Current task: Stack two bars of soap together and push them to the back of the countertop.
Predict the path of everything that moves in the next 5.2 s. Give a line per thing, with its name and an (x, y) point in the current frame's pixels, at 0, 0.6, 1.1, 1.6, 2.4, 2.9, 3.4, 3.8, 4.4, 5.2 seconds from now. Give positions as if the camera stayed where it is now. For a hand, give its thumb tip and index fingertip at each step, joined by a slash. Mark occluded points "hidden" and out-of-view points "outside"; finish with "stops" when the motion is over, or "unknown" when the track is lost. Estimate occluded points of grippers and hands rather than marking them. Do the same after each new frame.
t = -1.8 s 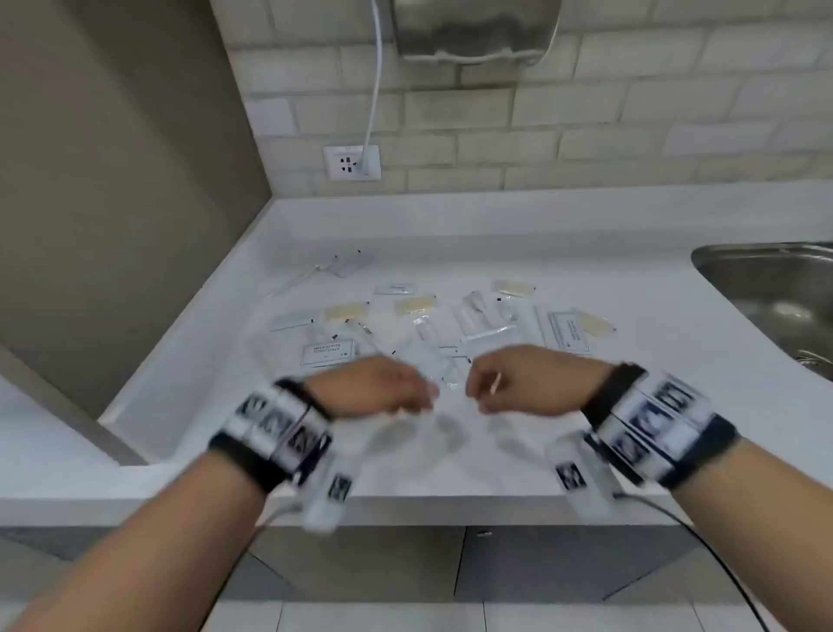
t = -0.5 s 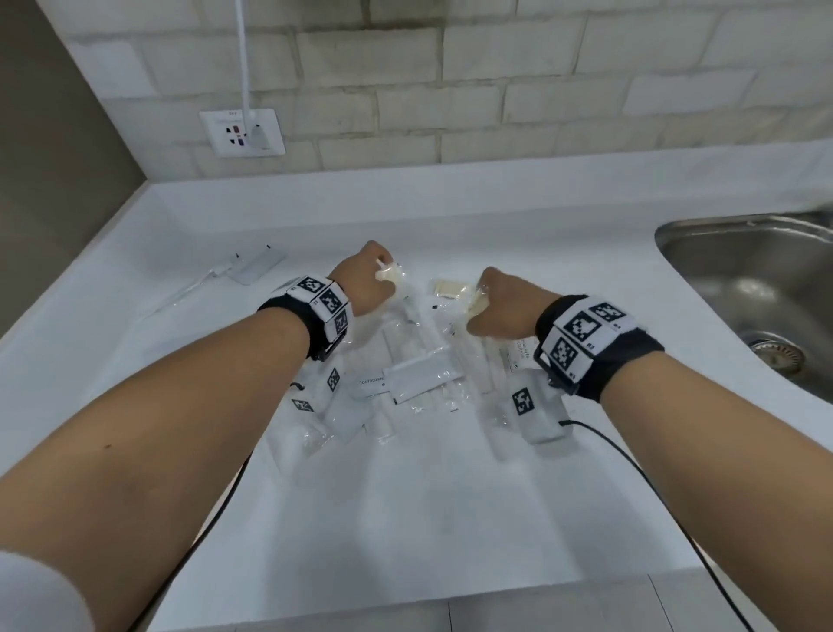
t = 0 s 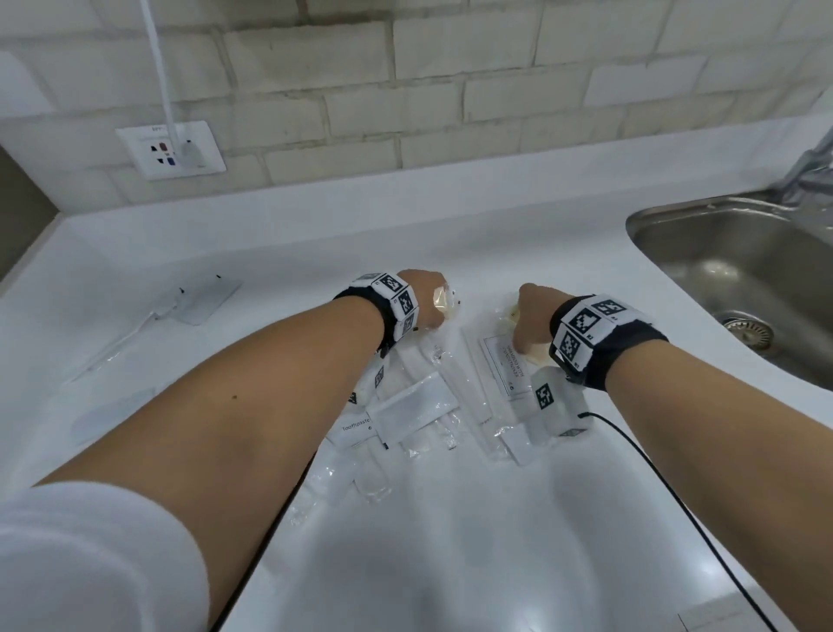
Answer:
wrapped cream soap bar: (442, 300) (415, 275) (118, 325) (157, 366) (163, 380) (177, 377) (187, 361) (203, 368) (204, 370) (317, 262)
wrapped cream soap bar: (514, 317) (479, 291) (308, 337) (213, 357) (223, 373) (221, 370) (223, 357) (236, 367) (233, 369) (339, 267)
left hand: (435, 314)/(438, 303) (426, 288)/(401, 264) (167, 336)/(136, 310) (219, 380)/(203, 357) (196, 385)/(202, 353) (209, 361)/(229, 344) (237, 377)/(240, 341) (232, 374)/(245, 343) (230, 382)/(230, 365) (337, 287)/(318, 257)
right hand: (534, 337)/(528, 327) (484, 312)/(481, 277) (311, 368)/(302, 326) (232, 385)/(223, 355) (250, 362)/(247, 355) (252, 363)/(239, 351) (241, 373)/(237, 324) (264, 386)/(257, 344) (269, 377)/(259, 349) (347, 286)/(360, 267)

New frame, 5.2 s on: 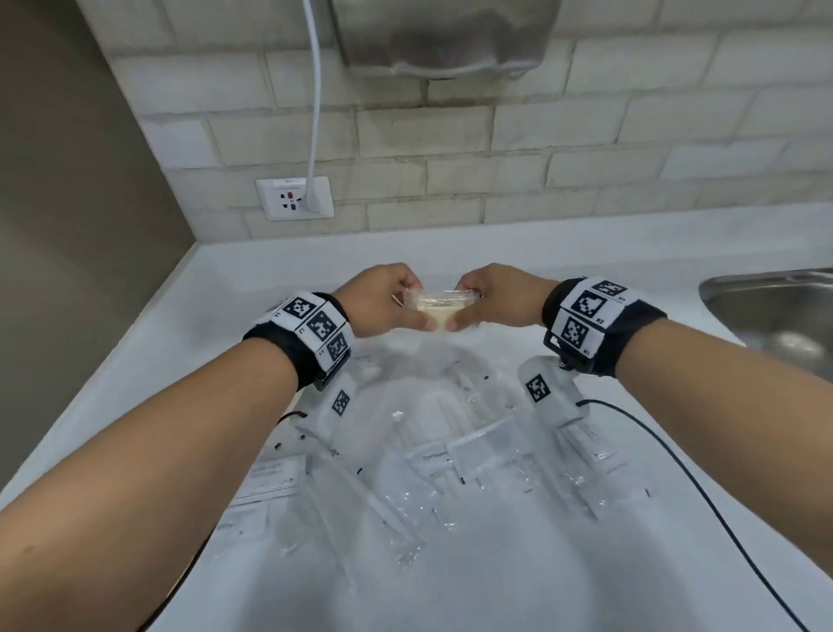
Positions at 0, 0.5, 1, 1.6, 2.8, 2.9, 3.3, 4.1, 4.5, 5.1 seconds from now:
wrapped cream soap bar: (440, 306) (579, 273) (574, 268) (570, 269) (570, 265) (570, 265) (565, 268) (564, 270) (566, 274) (570, 266)
wrapped cream soap bar: (441, 310) (581, 275) (575, 269) (571, 271) (571, 267) (571, 268) (566, 271) (565, 273) (567, 275) (571, 268)
left hand: (435, 327)/(420, 299) (585, 283)/(559, 269) (582, 275)/(555, 279) (571, 265)/(549, 274) (562, 261)/(553, 262) (562, 263)/(552, 264) (560, 277)/(539, 259) (555, 287)/(552, 272) (558, 289)/(554, 273) (562, 278)/(550, 270)
right hand: (445, 327)/(456, 311) (588, 284)/(595, 288) (580, 273)/(588, 276) (575, 267)/(587, 271) (580, 261)/(590, 261) (580, 264)/(590, 261) (578, 274)/(579, 274) (580, 278)/(566, 265) (583, 281)/(569, 267) (582, 273)/(585, 269)

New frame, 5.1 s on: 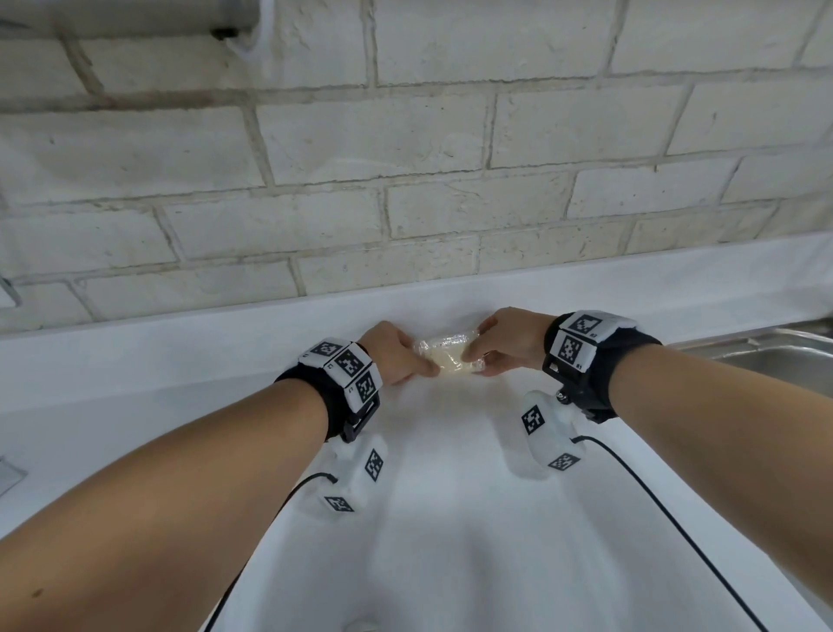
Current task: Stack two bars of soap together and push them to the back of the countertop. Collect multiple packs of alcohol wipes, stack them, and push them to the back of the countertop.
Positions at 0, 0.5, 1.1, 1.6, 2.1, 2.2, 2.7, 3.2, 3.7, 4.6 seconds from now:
left hand: (439, 373)/(418, 363) (443, 355)/(421, 362) (438, 372)/(411, 349) (435, 365)/(412, 349) (438, 369)/(411, 346) (440, 370)/(410, 344) (422, 449)/(403, 414) outside/(355, 630) outside outside
right hand: (467, 365)/(472, 357) (462, 354)/(468, 354) (476, 376)/(482, 362) (474, 368)/(479, 356) (476, 369)/(477, 361) (475, 370)/(480, 360) (432, 456)/(451, 407) outside outside outside

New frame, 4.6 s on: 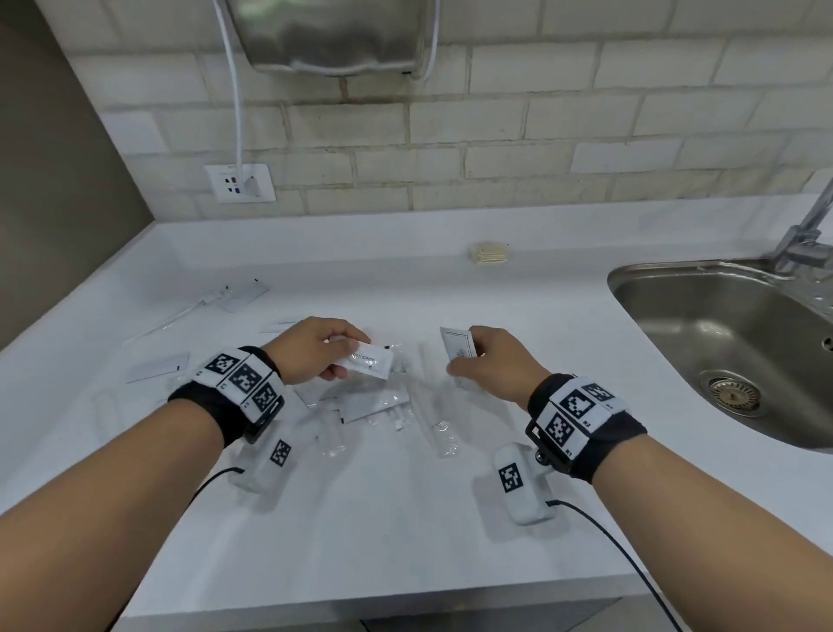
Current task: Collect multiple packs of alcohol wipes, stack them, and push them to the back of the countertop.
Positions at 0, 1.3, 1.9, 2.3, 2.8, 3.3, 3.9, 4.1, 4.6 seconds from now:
white printed sachet: (457, 345) (340, 319) (295, 295) (278, 317) (259, 295) (245, 326) (214, 327) (205, 332) (210, 348)
white printed sachet: (368, 360) (319, 333) (262, 319) (263, 327) (263, 342) (237, 316) (213, 296) (203, 299) (217, 315)
left hand: (352, 341)/(367, 346) (307, 343)/(315, 309) (236, 301)/(228, 327) (235, 303)/(247, 315) (228, 308)/(245, 317) (217, 328)/(222, 315) (200, 309)/(203, 300) (195, 314)/(193, 304) (202, 328)/(203, 324)
right hand: (450, 366)/(465, 365) (357, 324)/(340, 313) (299, 267)/(313, 290) (278, 287)/(297, 310) (272, 288)/(277, 290) (249, 319)/(240, 289) (261, 370)/(290, 363) (278, 410)/(298, 387) (251, 337)/(238, 315)

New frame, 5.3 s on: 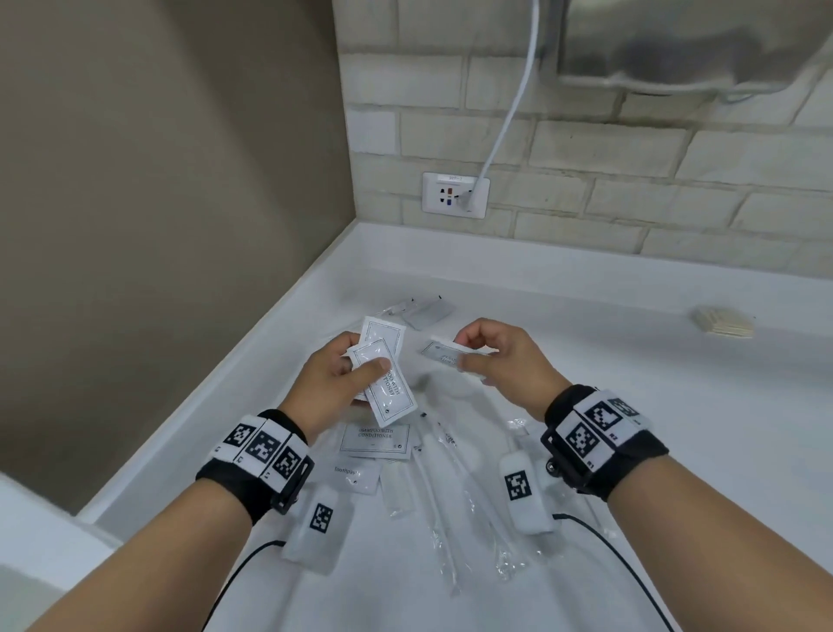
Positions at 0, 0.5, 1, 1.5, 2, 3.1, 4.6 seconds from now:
white printed sachet: (383, 383) (334, 383) (327, 373) (363, 355) (381, 337) (399, 366) (380, 334)
white printed sachet: (383, 335) (324, 337) (331, 326) (370, 313) (386, 303) (401, 324) (376, 294)
white printed sachet: (376, 439) (376, 439) (397, 397) (419, 337) (404, 353) (403, 370) (384, 332)
white printed sachet: (428, 313) (428, 313) (428, 313) hidden hidden hidden (435, 341)
left hand: (386, 364)/(383, 350) (331, 360)/(334, 349) (329, 335)/(340, 341) (330, 306)/(388, 336) (403, 321)/(414, 328) (416, 345)/(422, 342) (378, 292)/(399, 311)
right hand: (459, 359)/(459, 350) (388, 406)/(402, 390) (403, 398)/(418, 392) (433, 333)/(435, 331) (404, 349)/(403, 344) (407, 356)/(423, 330) (433, 352)/(440, 355)

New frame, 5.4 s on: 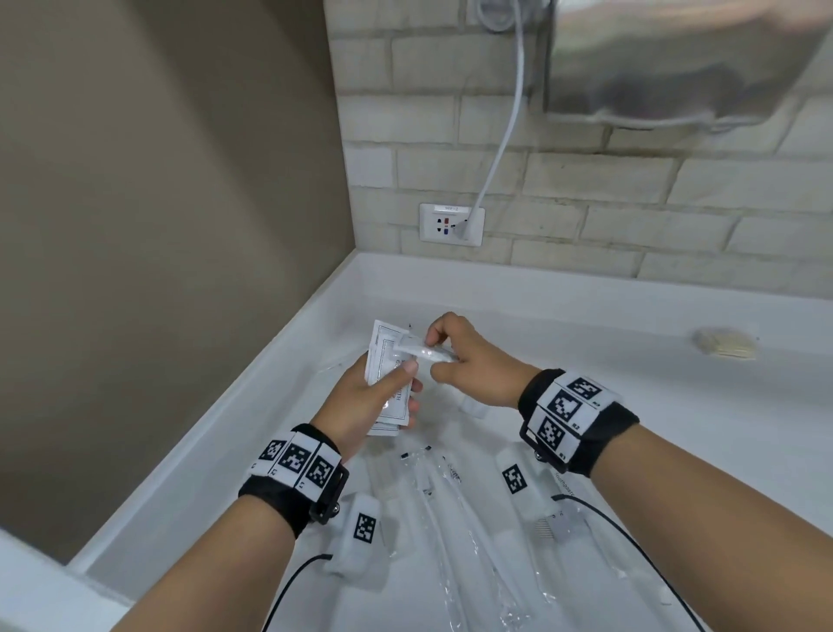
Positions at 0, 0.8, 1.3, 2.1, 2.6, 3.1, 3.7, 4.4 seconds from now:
white printed sachet: (389, 381) (402, 363) (416, 372) (462, 349) (586, 380) (589, 385) (594, 396) (642, 335)
white printed sachet: (387, 365) (399, 350) (413, 355) (447, 334) (586, 380) (589, 385) (594, 396) (642, 335)
white printed sachet: (392, 384) (404, 365) (417, 375) (466, 352) (586, 380) (589, 385) (594, 396) (642, 335)
white printed sachet: (424, 352) (436, 348) (422, 374) (473, 355) (586, 380) (589, 385) (594, 396) (642, 335)
left hand: (415, 359)/(415, 355) (404, 321)/(431, 329) (435, 337)/(445, 342) (473, 345)/(472, 344) (578, 385)/(558, 369) (577, 397)/(568, 354) (577, 398)/(575, 375) (624, 339)/(612, 342)
right hand: (433, 369)/(431, 345) (435, 358)/(436, 336) (431, 358)/(445, 334) (470, 387)/(467, 368) (605, 401)/(616, 385) (619, 402)/(612, 376) (621, 400)/(604, 386) (655, 339)/(671, 338)

